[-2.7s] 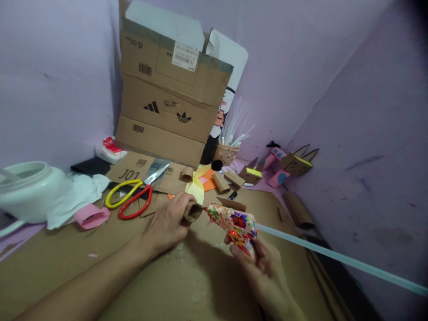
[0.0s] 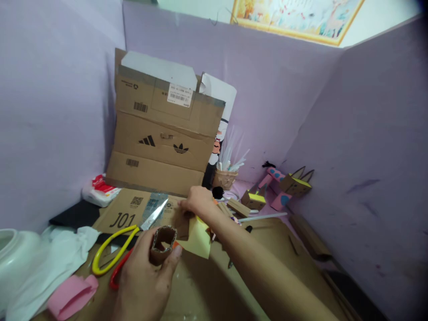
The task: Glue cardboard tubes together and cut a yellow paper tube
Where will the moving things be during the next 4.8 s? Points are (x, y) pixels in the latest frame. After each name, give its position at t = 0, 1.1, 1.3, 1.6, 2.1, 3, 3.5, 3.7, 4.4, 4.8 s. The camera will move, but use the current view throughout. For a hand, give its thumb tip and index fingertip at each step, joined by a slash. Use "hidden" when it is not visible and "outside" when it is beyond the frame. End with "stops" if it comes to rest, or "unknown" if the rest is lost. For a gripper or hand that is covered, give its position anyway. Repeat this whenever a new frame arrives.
short brown cardboard tube: (161, 245) (222, 302) (222, 305) (218, 302) (215, 296) (218, 287) (205, 289) (202, 296) (197, 291) (198, 291)
short brown cardboard tube: hidden (290, 293) (282, 295) (283, 290) (276, 280) (269, 283) (260, 296) (254, 297) (233, 312) (231, 310)
left hand: (175, 243)/(167, 235) outside/(236, 309) outside/(238, 309) outside/(234, 301) (240, 317)/(226, 302) (225, 288)/(218, 270) (205, 265)/(207, 276) (199, 265)/(200, 285) (186, 256)/(193, 278) (186, 255)/(194, 279)

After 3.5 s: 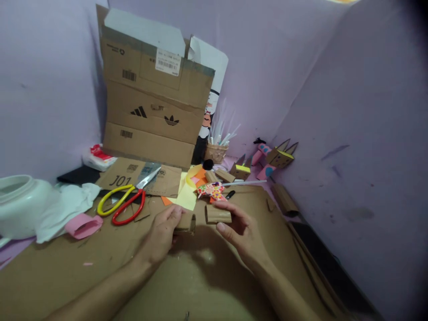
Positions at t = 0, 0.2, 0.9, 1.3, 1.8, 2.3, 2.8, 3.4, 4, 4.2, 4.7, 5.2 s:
short brown cardboard tube: (184, 223) (181, 226) (178, 223) (178, 223) (180, 224) (181, 225) (188, 228) (191, 228) (191, 238) (190, 241) (191, 223) (193, 222)
short brown cardboard tube: (218, 215) (216, 218) (202, 230) (201, 230) (202, 231) (202, 230) (208, 223) (214, 219) (214, 224) (213, 226) (215, 217) (214, 222)
left hand: (185, 206)/(188, 216) (179, 206)/(181, 221) (170, 200)/(175, 216) (170, 200)/(176, 216) (172, 200)/(178, 217) (176, 202)/(180, 219) (194, 211)/(197, 218) (206, 233)/(207, 224) (200, 226)/(211, 226) (200, 226)/(210, 227) (201, 233)/(198, 214) (197, 213)/(200, 217)
right hand: (217, 223)/(216, 206) (215, 224)/(214, 208) (200, 242)/(205, 221) (199, 240)/(205, 222) (198, 242)/(204, 223) (199, 239)/(204, 220) (212, 218)/(212, 208) (223, 231)/(213, 196) (219, 235)/(210, 207) (218, 236)/(210, 209) (215, 221)/(215, 207) (210, 227)/(208, 215)

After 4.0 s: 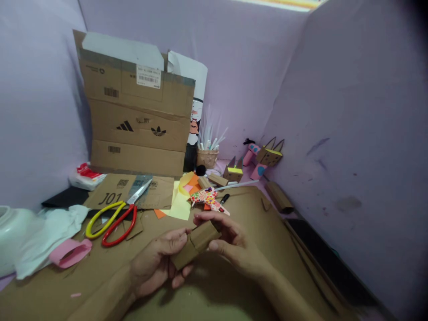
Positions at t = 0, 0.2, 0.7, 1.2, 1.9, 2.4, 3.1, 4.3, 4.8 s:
short brown cardboard tube: (183, 253) (182, 256) (184, 236) (185, 235) (182, 237) (182, 234) (188, 233) (186, 235) (185, 228)
short brown cardboard tube: (204, 235) (203, 237) (206, 227) (205, 232) (208, 235) (207, 232) (210, 226) stops
left hand: (190, 238)/(204, 237) (190, 239)/(203, 237) (194, 245)/(191, 224) (187, 225)/(193, 228) (187, 234)/(189, 226) (189, 235)/(190, 224) (189, 235)/(193, 228) (188, 240)/(194, 229) (190, 230)/(186, 219)
right hand: (209, 247)/(200, 218) (208, 248)/(199, 219) (205, 232)/(206, 216) (202, 238)/(199, 226) (196, 252)/(199, 216) (194, 253)/(202, 212) (206, 231)/(201, 220) (209, 228)/(201, 230) (207, 231)/(200, 228)

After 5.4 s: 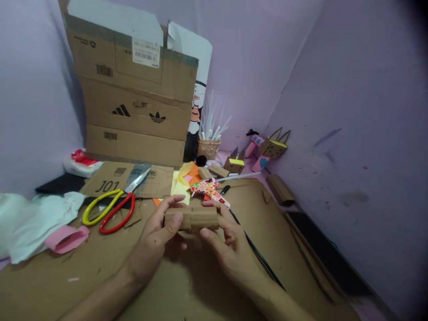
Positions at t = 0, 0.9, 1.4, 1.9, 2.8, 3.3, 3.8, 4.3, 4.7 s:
short brown cardboard tube: (179, 218) (183, 222) (187, 225) (187, 225) (186, 220) stops
left hand: (183, 212)/(182, 201) (188, 216)/(191, 215) (192, 222)/(195, 218) (190, 224)/(194, 217) (189, 225)/(194, 211) (183, 210)/(186, 208) (189, 218)/(189, 213) (188, 217)/(188, 211) (188, 209)/(187, 207)
right hand: (204, 229)/(196, 221) (204, 225)/(194, 225) (205, 221)/(198, 217) (205, 222)/(198, 214) (209, 222)/(199, 220) (202, 230)/(194, 225) (205, 222)/(200, 221) (204, 224)/(199, 219) (199, 228)/(195, 217)

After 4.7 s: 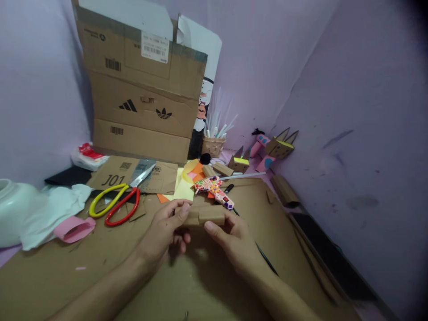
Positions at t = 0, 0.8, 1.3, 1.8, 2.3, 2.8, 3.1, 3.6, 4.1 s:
left hand: (194, 205)/(191, 203) (195, 224)/(197, 202) (192, 223)/(195, 204) (196, 223)/(196, 203) (201, 219)/(197, 207) (200, 219)/(195, 210) (194, 213)/(195, 205) (195, 222)/(195, 206) (191, 222)/(198, 209)
right hand: (204, 224)/(200, 213) (208, 219)/(202, 213) (206, 221)/(198, 215) (212, 214)/(204, 217) stops

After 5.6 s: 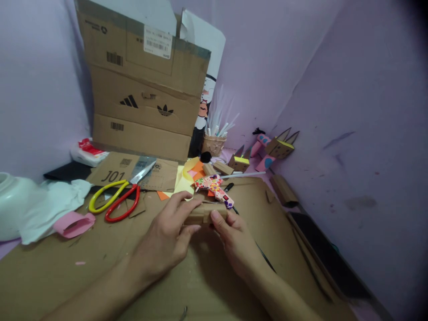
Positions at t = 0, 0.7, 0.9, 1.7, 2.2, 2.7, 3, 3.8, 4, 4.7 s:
left hand: (191, 222)/(204, 201) (192, 222)/(205, 202) (192, 222)/(205, 203) (196, 216)/(200, 204) (188, 204)/(196, 212) (197, 229)/(201, 206) (196, 231)/(207, 209) (194, 233)/(204, 213) (194, 232)/(203, 213) (200, 215)/(197, 209)
right hand: (211, 211)/(205, 218) (211, 213)/(201, 213) (211, 213)/(203, 210) (210, 218)/(202, 212) (208, 222)/(206, 215) (209, 220)/(204, 214) (212, 221)/(206, 208) (208, 224)/(203, 216) stops

